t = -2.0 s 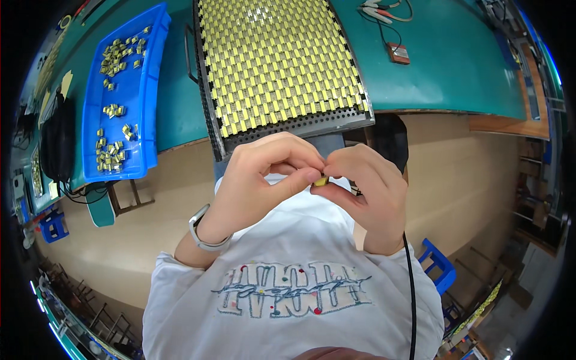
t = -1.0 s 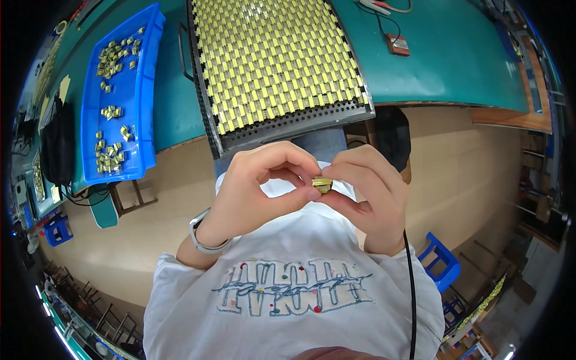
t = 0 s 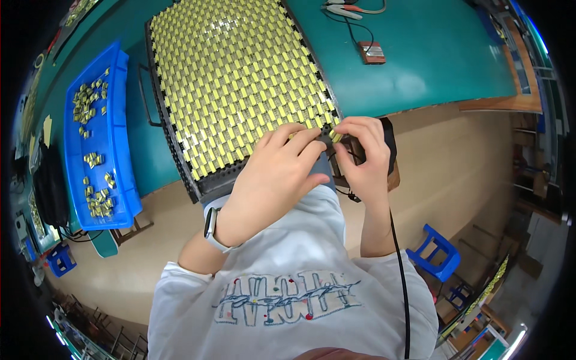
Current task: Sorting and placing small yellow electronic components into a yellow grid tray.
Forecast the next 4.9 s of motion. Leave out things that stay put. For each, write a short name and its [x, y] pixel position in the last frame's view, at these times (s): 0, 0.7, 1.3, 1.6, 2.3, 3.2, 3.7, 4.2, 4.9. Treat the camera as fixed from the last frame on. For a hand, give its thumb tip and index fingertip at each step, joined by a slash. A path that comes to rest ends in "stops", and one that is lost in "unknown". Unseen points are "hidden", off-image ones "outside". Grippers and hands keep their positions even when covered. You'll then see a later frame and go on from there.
small yellow component: [336, 136] [327, 131] [326, 131] [325, 133] [327, 131] hidden hidden hidden [324, 137]
left hand: [318, 181]/[321, 149] [312, 181]/[317, 149] [311, 183]/[319, 147] [312, 183]/[318, 146] [313, 178]/[318, 134] [308, 174]/[319, 130] stops
right hand: [338, 145]/[339, 129] [334, 137]/[331, 124] [330, 141]/[330, 132] [330, 139]/[331, 132] [330, 141]/[328, 120] [327, 124]/[329, 115] [329, 121]/[331, 115] [331, 124]/[330, 113] [333, 131]/[335, 115]

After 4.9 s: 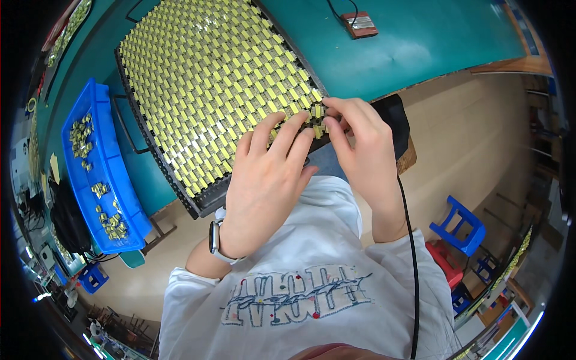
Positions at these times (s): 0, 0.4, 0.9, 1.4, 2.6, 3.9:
left hand: [308, 170]/[309, 130] [304, 171]/[310, 132] [305, 171]/[311, 131] [305, 170]/[310, 130] [312, 169]/[325, 111] [306, 160]/[308, 116]
right hand: [327, 123]/[326, 104] [324, 112]/[321, 99] [319, 115]/[321, 98] [317, 114]/[320, 104] [336, 128]/[334, 112] [318, 130]/[327, 121]

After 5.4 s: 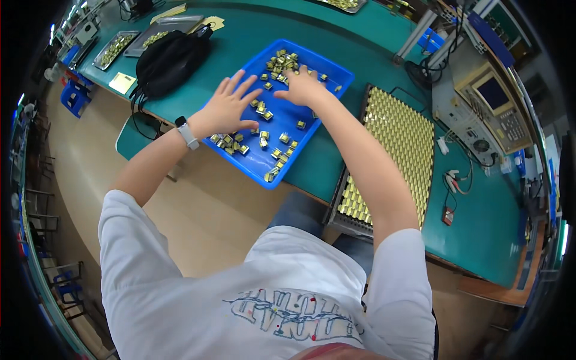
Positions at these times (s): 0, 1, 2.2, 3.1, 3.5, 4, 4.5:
handful of yellow components: [262, 112] [254, 127] [363, 125] [435, 227] [441, 228] stops
left hand: [252, 128]/[250, 91] [244, 142]/[255, 112] [352, 140]/[360, 118] [428, 214]/[441, 211] [434, 217]/[442, 214] [419, 236]/[428, 235] [415, 236]/[427, 234]
right hand: [276, 98]/[287, 74] [257, 153]/[259, 115] [347, 142]/[365, 116] [423, 228]/[442, 221] [422, 233]/[444, 227] [422, 246]/[433, 245] [416, 247]/[428, 243]

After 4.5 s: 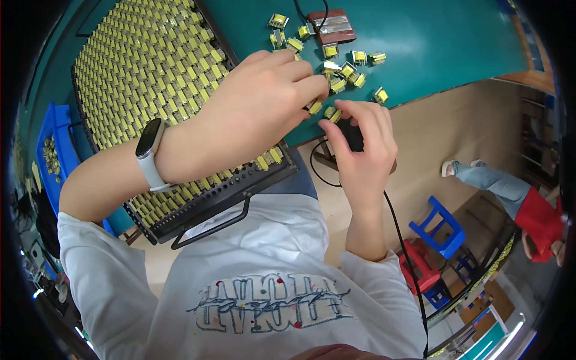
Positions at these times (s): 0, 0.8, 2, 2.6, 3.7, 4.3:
small yellow component: [314, 107] [308, 104] [302, 111] [305, 112] hidden hidden
small yellow component: [333, 114] [322, 112] [320, 119] [325, 117] stops
small yellow component: [381, 95] [381, 95] [381, 95] [371, 103] [341, 141] [338, 145]
left hand: [299, 116]/[315, 96] [292, 119]/[312, 92] [298, 124]/[314, 106] [296, 130]/[314, 105] [309, 149]/[325, 139] [310, 149]/[330, 133]
right hand: [324, 123]/[338, 105] [318, 125]/[331, 107] [322, 124]/[328, 119] [368, 112]/[379, 97] [330, 153]/[340, 144] [330, 153]/[343, 142]

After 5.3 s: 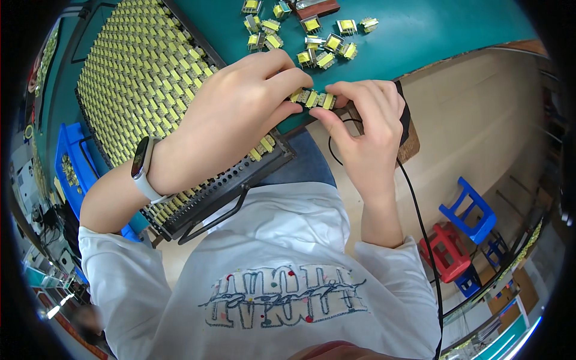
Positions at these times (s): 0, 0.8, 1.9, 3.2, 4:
small yellow component: [295, 95] [294, 94] hidden hidden [160, 234]
small yellow component: [311, 99] [311, 99] [311, 99] [306, 104] [160, 232]
small yellow component: [328, 102] [326, 101] hidden [324, 100] [250, 165]
small yellow component: [348, 51] [348, 51] [349, 106] [339, 106] [249, 170]
left hand: [288, 109]/[304, 84] [286, 114]/[300, 72] [321, 120]/[329, 92] [296, 116]/[306, 92] [172, 235]/[154, 226]
right hand: [316, 112]/[332, 91] [345, 65]/[359, 42] [345, 114]/[351, 89] [322, 113]/[321, 87] [273, 164]/[244, 157]

